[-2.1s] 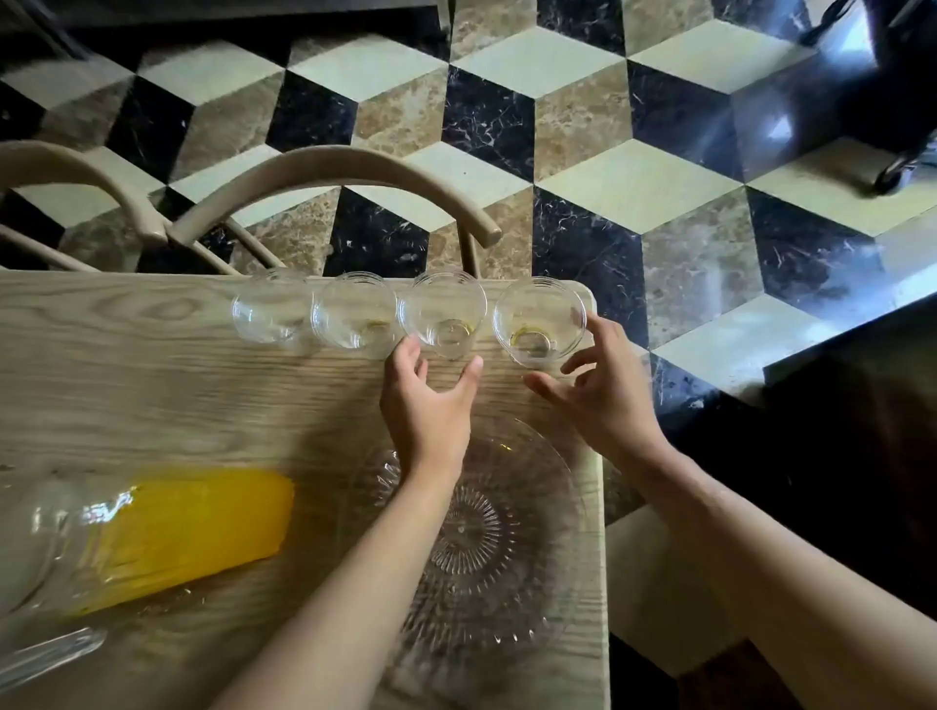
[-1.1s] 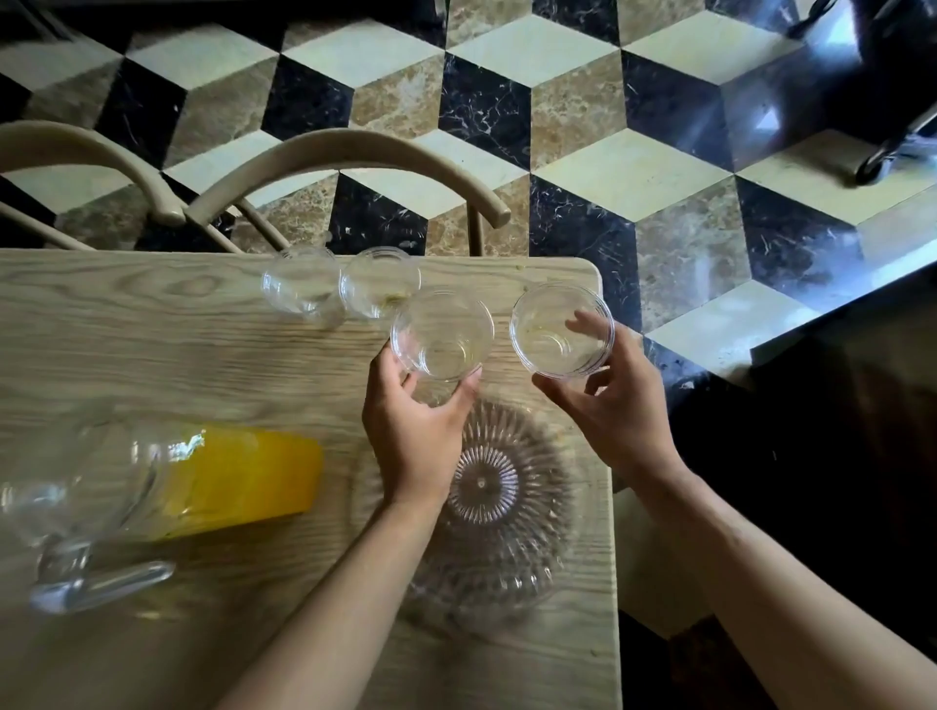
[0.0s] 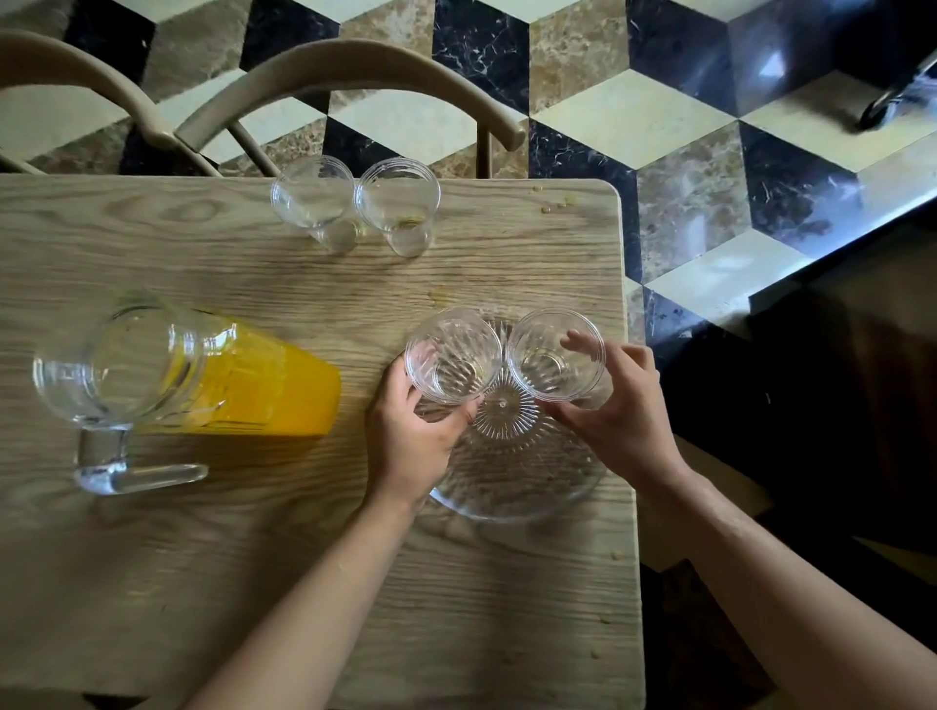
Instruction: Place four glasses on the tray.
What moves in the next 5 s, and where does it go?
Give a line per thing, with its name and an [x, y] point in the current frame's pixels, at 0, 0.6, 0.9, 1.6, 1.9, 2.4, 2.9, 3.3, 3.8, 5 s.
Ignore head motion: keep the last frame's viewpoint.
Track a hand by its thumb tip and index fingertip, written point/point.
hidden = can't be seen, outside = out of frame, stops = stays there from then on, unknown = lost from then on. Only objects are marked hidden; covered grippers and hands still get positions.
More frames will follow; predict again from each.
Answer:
clear glass: [400, 203] [400, 203] [400, 203] [400, 203] [400, 203] [400, 203] [403, 208] [420, 212] [430, 88] [566, 456]
clear glass: [319, 201] [319, 201] [319, 201] [319, 201] [319, 201] [319, 201] [324, 205] [318, 194] outside [426, 472]
left hand: [477, 402]/[432, 347] [489, 405]/[399, 342] [494, 451]/[393, 374] [447, 335]/[298, 212] [257, 158]/outside [256, 239]/[216, 150] [341, 259]/[324, 188] [341, 252]/[324, 186] [213, 122]/[165, 2] [461, 519]/[402, 438]
right hand: [537, 407]/[567, 337] [542, 416]/[592, 315] [553, 428]/[618, 314] [540, 338]/[594, 179] [443, 210]/[508, 69] [459, 261]/[476, 185] [423, 261]/[409, 178] [420, 259]/[426, 191] [422, 183]/[445, 91] [543, 512]/[577, 427]

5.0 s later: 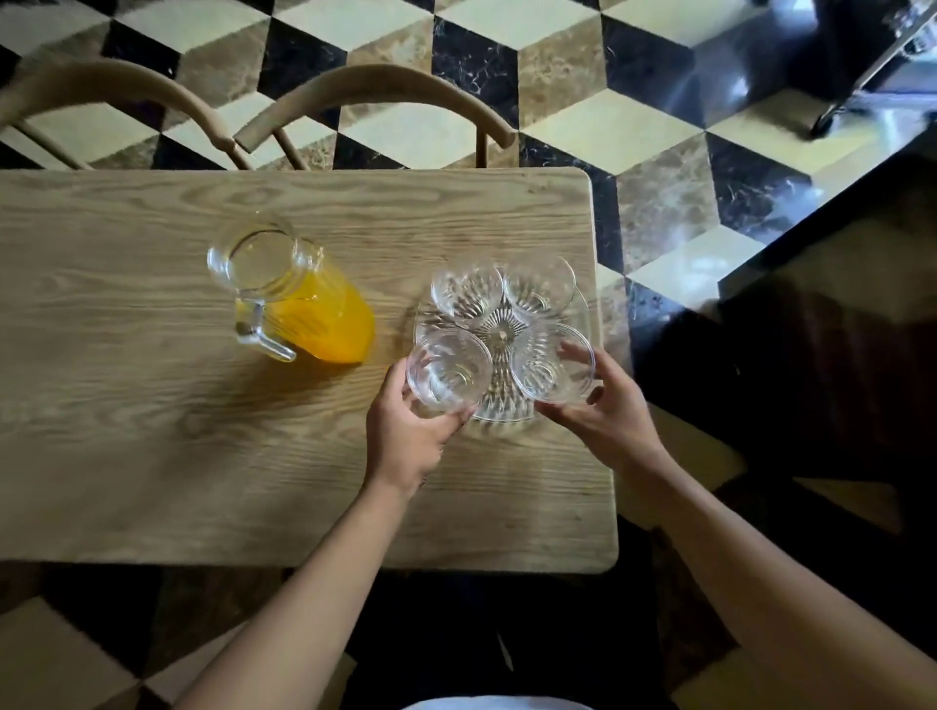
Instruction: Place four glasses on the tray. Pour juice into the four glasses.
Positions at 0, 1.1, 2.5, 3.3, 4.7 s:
clear glass: [449, 370] [472, 366] [468, 357] stops
glass pitcher of orange juice: [297, 293] [297, 293] [297, 293] [304, 288] [328, 332]
left hand: [474, 412]/[430, 354] [485, 408]/[442, 356] [373, 463]/[322, 424] [309, 360]/[287, 272] [344, 395]/[319, 321]
right hand: [535, 404]/[559, 346] [529, 406]/[557, 357] [425, 460]/[443, 405] [279, 344]/[289, 340] [339, 366]/[330, 392]

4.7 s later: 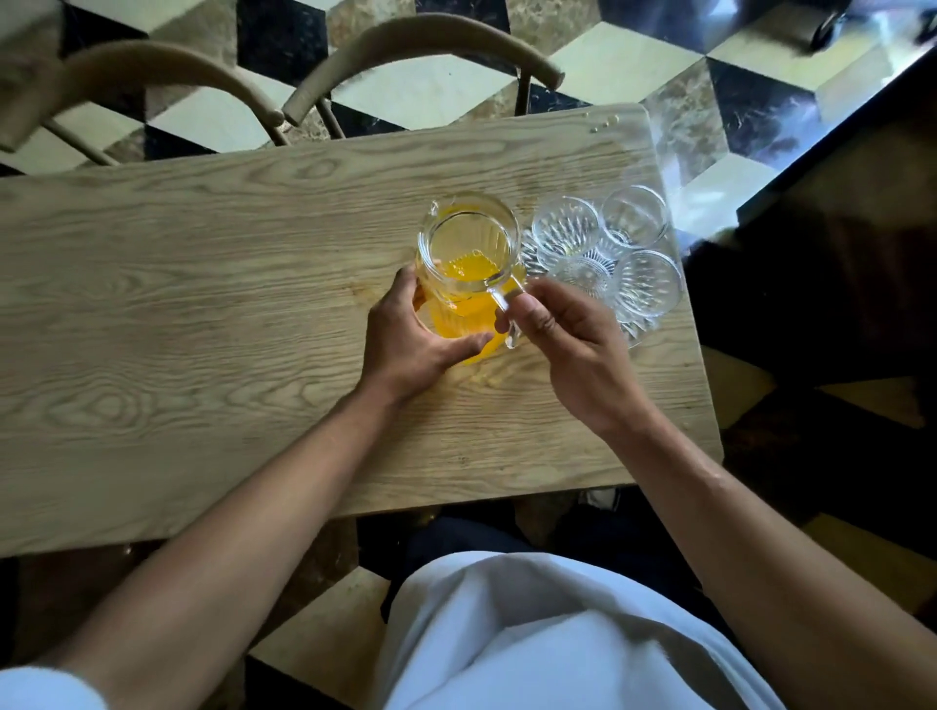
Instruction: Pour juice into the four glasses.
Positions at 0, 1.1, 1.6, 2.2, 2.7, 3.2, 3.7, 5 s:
glass pitcher of orange juice: [467, 278] [772, 332] [780, 323] [759, 324] [752, 320] [748, 324] [754, 331] [746, 327]
left hand: [495, 334]/[442, 271] [794, 372]/[721, 341] [804, 360]/[732, 332] [794, 341]/[718, 340] [788, 339]/[721, 341] [789, 339]/[730, 346] [797, 344]/[736, 358] [796, 343]/[750, 365]
right hand: [519, 301]/[504, 328] [855, 314]/[856, 347] [839, 289]/[850, 320] [788, 268]/[806, 299] [766, 261]/[778, 297] [748, 258]/[762, 294] [738, 258]/[751, 294] [721, 255]/[756, 289]

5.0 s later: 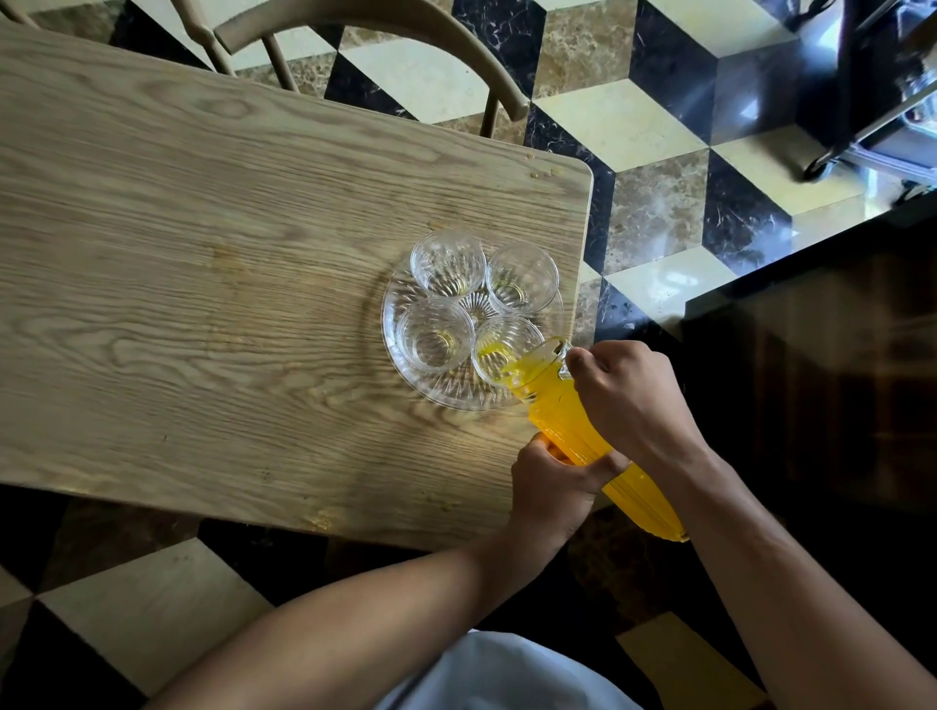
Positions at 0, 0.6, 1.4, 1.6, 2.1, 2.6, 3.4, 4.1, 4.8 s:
glass pitcher of orange juice: [583, 427] [582, 422] [587, 424] [588, 424] [591, 424] [594, 417] [630, 405] [699, 357] [664, 288]
left hand: [630, 459]/[581, 466] [631, 449]/[583, 459] [637, 444]/[585, 459] [640, 445]/[585, 459] [641, 442]/[591, 458] [632, 438]/[580, 443] [649, 413]/[582, 415] [708, 365]/[641, 377] [736, 276]/[618, 319]
right hand: [573, 346]/[593, 393] [572, 338]/[597, 386] [573, 336]/[601, 385] [576, 336]/[606, 381] [580, 338]/[610, 380] [583, 327]/[595, 370] [644, 335]/[657, 381] [725, 293]/[731, 328] [657, 225]/[673, 257]

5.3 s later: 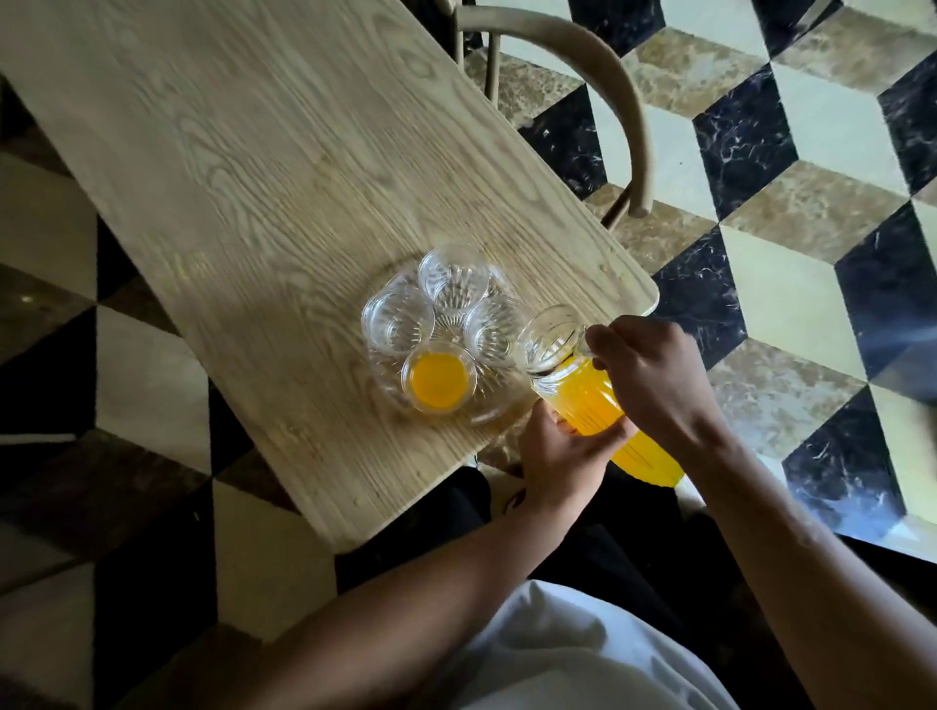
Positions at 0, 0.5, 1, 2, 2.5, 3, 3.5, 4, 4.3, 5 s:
glass pitcher of orange juice: [590, 398] [584, 383] [584, 376] [583, 377] [584, 376] [585, 377] [585, 378] [587, 380] [580, 375] [580, 319]
left hand: [651, 412]/[568, 425] [622, 394]/[573, 416] [626, 386]/[578, 412] [626, 382]/[578, 415] [628, 375]/[581, 414] [630, 378]/[586, 416] [628, 378]/[588, 419] [625, 380]/[585, 419] [618, 377]/[576, 414] [627, 308]/[579, 356]
right hand: [593, 330]/[609, 365] [564, 305]/[581, 335] [557, 295]/[576, 325] [546, 293]/[571, 323] [547, 291]/[575, 323] [547, 293]/[581, 324] [546, 295]/[580, 327] [544, 295]/[571, 329] [543, 294]/[566, 326] [540, 236]/[553, 272]

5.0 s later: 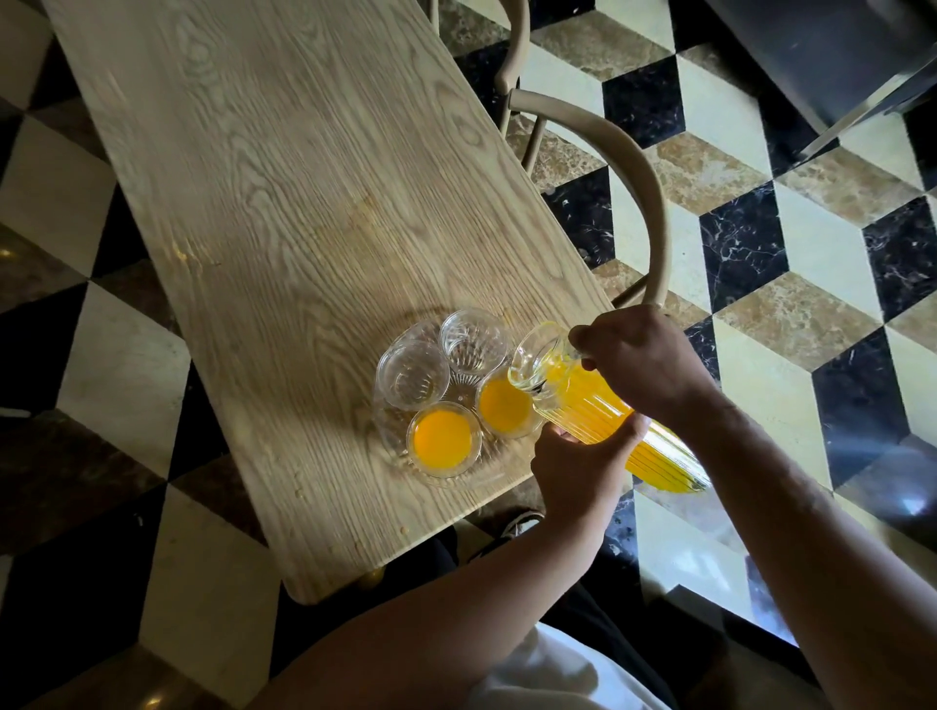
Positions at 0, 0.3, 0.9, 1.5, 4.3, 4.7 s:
glass pitcher of orange juice: [597, 408] [592, 385] [568, 370] stops
left hand: [645, 407]/[585, 438] [630, 382]/[586, 424] [610, 361]/[576, 411] [605, 362]/[576, 416] [605, 367]/[562, 421] [598, 364]/[562, 413]
right hand: [575, 326]/[581, 361] [561, 303]/[571, 339] [529, 288]/[549, 316] [527, 296]/[543, 324] [525, 294]/[536, 322] [527, 287]/[541, 312]

